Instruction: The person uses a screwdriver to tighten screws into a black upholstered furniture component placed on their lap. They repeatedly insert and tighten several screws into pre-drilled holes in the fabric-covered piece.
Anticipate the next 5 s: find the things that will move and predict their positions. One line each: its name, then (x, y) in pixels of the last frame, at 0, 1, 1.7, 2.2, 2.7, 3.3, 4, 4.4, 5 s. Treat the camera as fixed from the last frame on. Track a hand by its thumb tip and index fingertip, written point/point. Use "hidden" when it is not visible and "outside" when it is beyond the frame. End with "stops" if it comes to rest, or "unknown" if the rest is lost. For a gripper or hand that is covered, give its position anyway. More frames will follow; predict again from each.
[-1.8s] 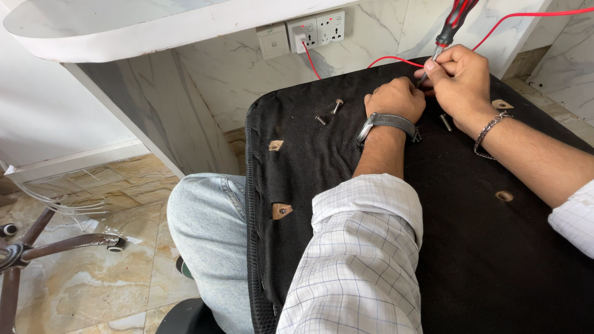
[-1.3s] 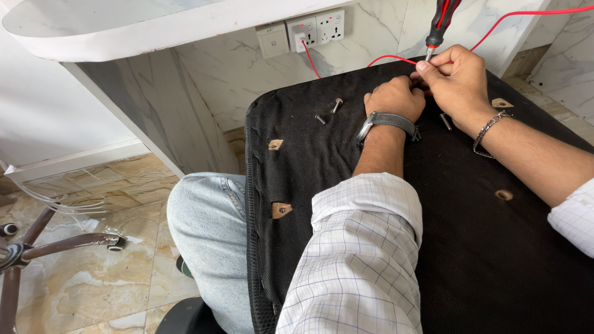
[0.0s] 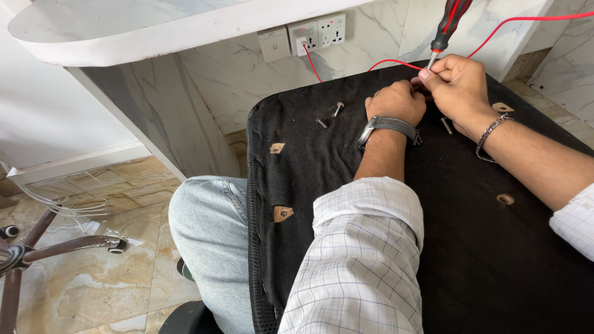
red and black screwdriver: (440, 43) (435, 46) (442, 44) (433, 45) (441, 42) (443, 43) (444, 42) (446, 42) (454, 43)

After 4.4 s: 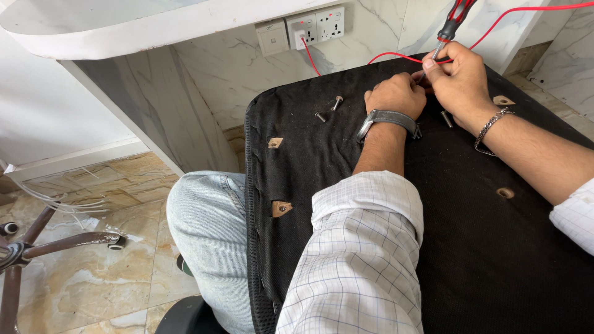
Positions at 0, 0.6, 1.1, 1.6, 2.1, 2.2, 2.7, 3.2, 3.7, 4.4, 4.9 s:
red and black screwdriver: (446, 33) (455, 34) (435, 35) (434, 37) (440, 36) (437, 36) (432, 37) (431, 37) (441, 34) stops
right hand: (426, 61)/(427, 62) (430, 61)/(430, 63) (420, 64)/(416, 66) (420, 65)/(422, 68) (423, 66)/(421, 70) (421, 65)/(416, 69) (420, 66)/(419, 70) (419, 67)/(421, 69) (426, 61)/(416, 63) (427, 61)/(415, 62) (427, 63)/(425, 65)

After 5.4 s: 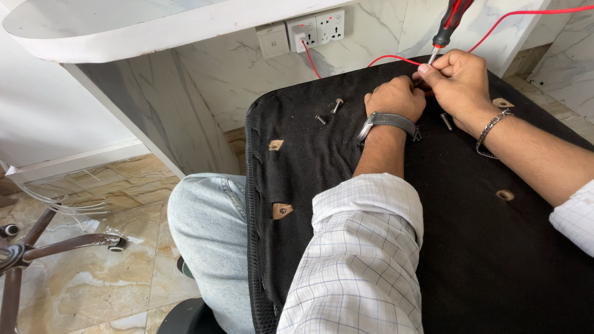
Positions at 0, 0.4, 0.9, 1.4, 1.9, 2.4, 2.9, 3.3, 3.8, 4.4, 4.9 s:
red and black screwdriver: (442, 39) (437, 38) (440, 38) (434, 40) (430, 41) (435, 39) (428, 41) (427, 41) (434, 39) stops

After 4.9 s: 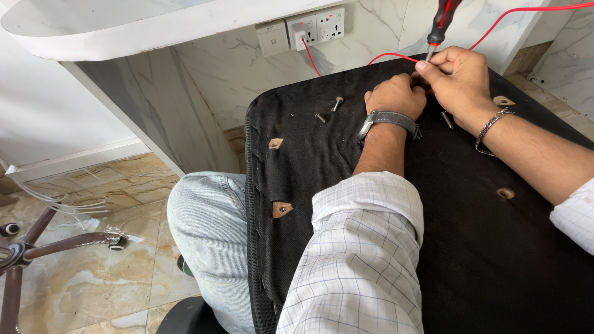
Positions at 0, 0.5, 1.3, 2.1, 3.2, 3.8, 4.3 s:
red and black screwdriver: (435, 37) (455, 30) (457, 33) (458, 27) (457, 27) (442, 32) (450, 30)
left hand: (418, 91)/(412, 90) (418, 89)/(410, 86) (424, 76)/(418, 82) (422, 84)/(412, 83) (421, 91)/(409, 92) (424, 85)/(408, 90) (415, 78)/(410, 78)
right hand: (421, 66)/(423, 67) (433, 58)/(432, 60) (436, 57)/(438, 62) (438, 53)/(439, 58) (436, 50)/(437, 55) (429, 55)/(433, 61) (433, 51)/(437, 57)

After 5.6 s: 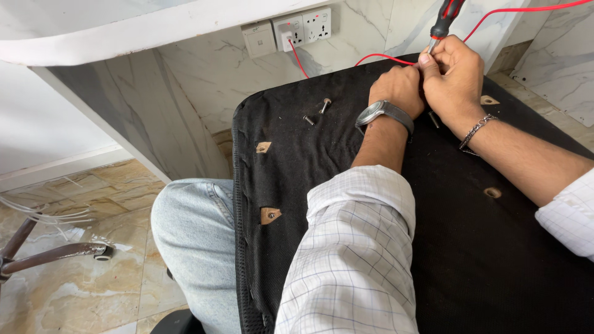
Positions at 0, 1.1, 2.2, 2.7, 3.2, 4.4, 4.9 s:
red and black screwdriver: (440, 31) (430, 44) (426, 44) (416, 43) (414, 40) (414, 40) (425, 36)
left hand: (417, 87)/(413, 83) (411, 89)/(404, 88) (409, 87)/(398, 86) (411, 89)/(398, 86) (412, 90)/(397, 88) (412, 93)/(397, 92) (415, 89)/(401, 89)
right hand: (425, 54)/(427, 61) (413, 65)/(424, 68) (405, 63)/(416, 65) (405, 64)/(409, 66) (406, 64)/(413, 67) (403, 69)/(409, 69) (407, 67)/(409, 71)

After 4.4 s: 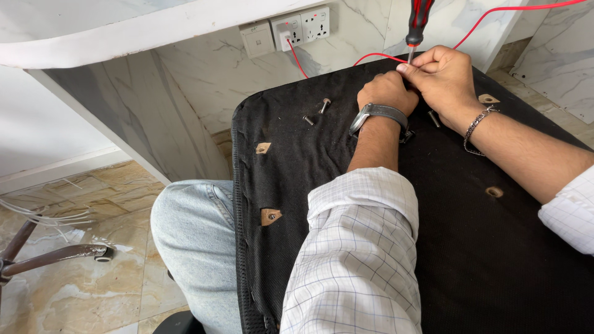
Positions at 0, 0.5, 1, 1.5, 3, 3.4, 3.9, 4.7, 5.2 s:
red and black screwdriver: (414, 38) (425, 34) (417, 40) (422, 37) (450, 29) (455, 30) (448, 32) (435, 35) (432, 34)
left hand: (412, 91)/(398, 91) (415, 87)/(401, 87) (413, 86)/(399, 88) (413, 92)/(397, 90) (419, 85)/(397, 82) (410, 76)/(407, 73) (414, 93)/(395, 84) (404, 86)/(395, 87) (404, 87)/(397, 89)
right hand: (403, 67)/(409, 67) (407, 65)/(409, 69) (406, 67)/(404, 72) (408, 66)/(411, 68) (424, 56)/(423, 61) (426, 53)/(425, 55) (421, 56)/(419, 59) (414, 63)/(415, 66) (416, 62)/(415, 68)

